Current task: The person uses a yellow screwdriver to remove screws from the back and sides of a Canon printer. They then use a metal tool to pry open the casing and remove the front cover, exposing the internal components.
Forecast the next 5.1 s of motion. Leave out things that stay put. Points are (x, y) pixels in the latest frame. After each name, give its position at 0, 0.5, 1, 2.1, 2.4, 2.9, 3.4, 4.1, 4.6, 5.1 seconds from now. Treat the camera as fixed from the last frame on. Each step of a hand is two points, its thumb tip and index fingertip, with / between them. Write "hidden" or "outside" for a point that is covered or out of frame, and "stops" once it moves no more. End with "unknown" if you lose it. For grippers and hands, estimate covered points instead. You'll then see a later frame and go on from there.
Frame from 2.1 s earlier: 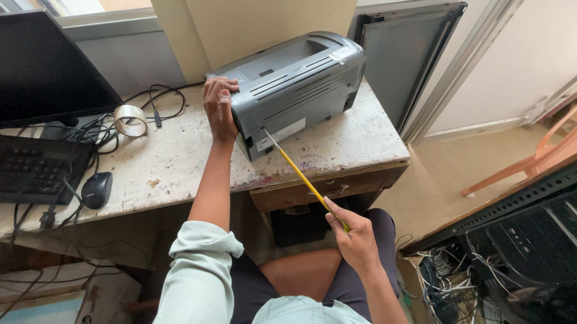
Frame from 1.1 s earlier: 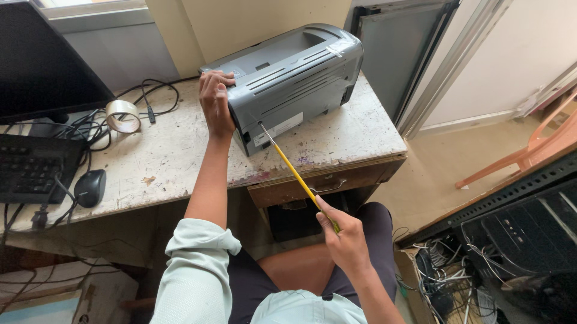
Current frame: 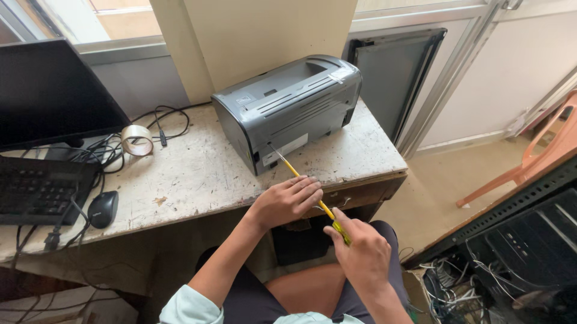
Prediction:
grey Canon printer: (288, 106) (288, 106) (288, 106) (288, 106) (288, 106) (288, 106) (288, 106) (285, 109) (279, 92) (285, 96)
yellow screwdriver: (311, 193) (304, 191) (304, 191) (308, 197) (309, 196) (307, 197) (299, 197) (331, 200) (251, 220) (320, 173)
left hand: (308, 201)/(318, 189) (311, 203)/(311, 192) (307, 204)/(314, 190) (312, 202)/(313, 193) (311, 203)/(316, 191) (308, 202)/(312, 192) (302, 208)/(307, 198) (263, 155)/(243, 118) (251, 114)/(231, 80) (254, 131)/(249, 91)
right hand: (329, 228)/(339, 207) (322, 234)/(325, 224) (328, 230)/(332, 212) (325, 231)/(332, 220) (326, 229)/(337, 212) (326, 231)/(331, 218) (323, 230)/(320, 222) (299, 215)/(295, 213) (235, 249)/(235, 249) (338, 171)/(336, 167)

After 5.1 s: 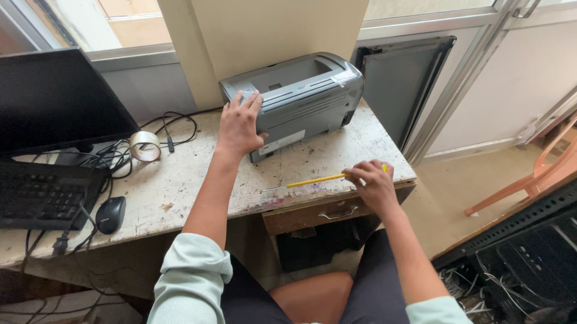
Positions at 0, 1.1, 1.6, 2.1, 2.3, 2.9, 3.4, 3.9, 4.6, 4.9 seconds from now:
grey Canon printer: (294, 101) (305, 103) (308, 104) (308, 102) (307, 100) (307, 100) (302, 98) (300, 102) stops
yellow screwdriver: (328, 178) (333, 156) (334, 159) (339, 157) (332, 159) (342, 146) (303, 196) (301, 185) (307, 191) (318, 198)
left hand: (263, 135)/(259, 95) (267, 153)/(282, 132) (293, 180)/(285, 133) (290, 170)/(281, 124) (291, 170)/(282, 124) (291, 162)/(279, 121) (277, 124)/(268, 101) (270, 111)/(261, 95) (263, 142)/(261, 94) (269, 148)/(267, 105)
right hand: (346, 177)/(344, 173) (352, 156)/(349, 153) (350, 154)/(348, 152) (351, 158)/(349, 155) (349, 153)/(347, 149) (354, 150)/(352, 146) (329, 229)/(325, 215) (318, 220)/(317, 207) (325, 221)/(324, 210) (336, 228)/(335, 223)

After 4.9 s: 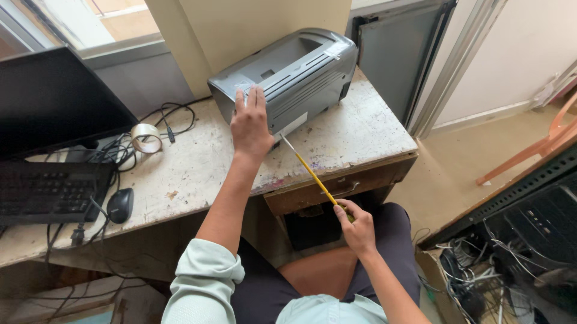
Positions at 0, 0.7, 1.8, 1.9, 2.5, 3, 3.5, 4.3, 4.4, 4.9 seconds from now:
grey Canon printer: (287, 83) (302, 83) (303, 85) (302, 84) (304, 85) (296, 79) stops
yellow screwdriver: (316, 179) (288, 213) (335, 163) (331, 164) (325, 162) (308, 182) (294, 177) stops
left hand: (263, 131)/(258, 87) (278, 138)/(291, 116) (272, 140)/(283, 123) (266, 135)/(280, 118) (267, 141)/(279, 126) (264, 136)/(267, 103) stops
right hand: (336, 207)/(335, 203) (266, 242)/(265, 240) (357, 186)/(354, 171) (358, 180)/(356, 165) (356, 179)/(347, 165) (327, 212)/(325, 200) (314, 211)/(310, 202) stops

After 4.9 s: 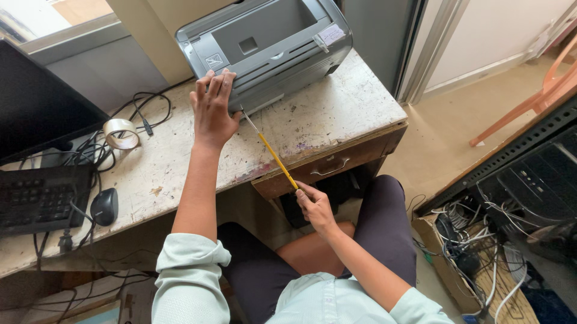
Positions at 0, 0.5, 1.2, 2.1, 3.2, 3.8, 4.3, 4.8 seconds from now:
yellow screwdriver: (277, 158) (276, 162) (276, 167) (283, 170) (275, 165) (279, 165) stops
right hand: (297, 192)/(293, 182) (298, 192)/(292, 187) (294, 192)/(288, 187) (296, 196)/(286, 191) (296, 202)/(288, 194) (301, 196)/(292, 194) stops

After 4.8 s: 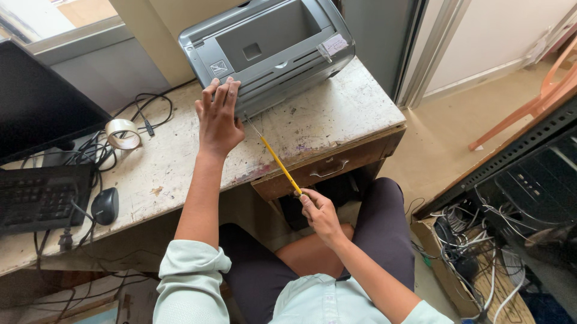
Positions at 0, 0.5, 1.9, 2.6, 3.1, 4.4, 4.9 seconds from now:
left hand: (233, 121)/(238, 85) (235, 120)/(239, 84) (235, 121)/(239, 83) (236, 120)/(239, 83) (234, 119)/(237, 83) (243, 130)/(248, 101) (237, 124)/(243, 93)
right hand: (302, 197)/(295, 195) (302, 196)/(293, 196) (305, 191)/(295, 194) (303, 193)/(299, 190) (303, 192)/(295, 189) (311, 187)/(310, 174) (310, 191)/(311, 180)

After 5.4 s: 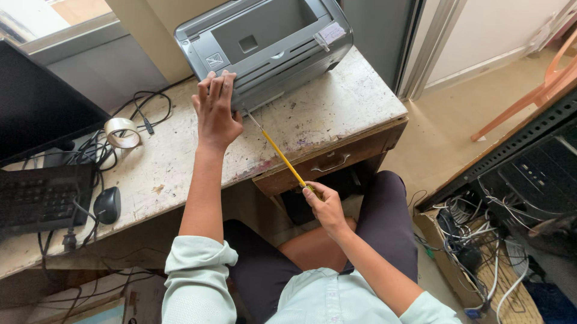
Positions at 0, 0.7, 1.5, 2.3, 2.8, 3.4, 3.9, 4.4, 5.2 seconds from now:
right hand: (305, 191)/(302, 185) (302, 189)/(299, 183) (304, 188)/(300, 182) (302, 189)/(299, 184) (317, 182)/(314, 173) (309, 184)/(306, 175) stops

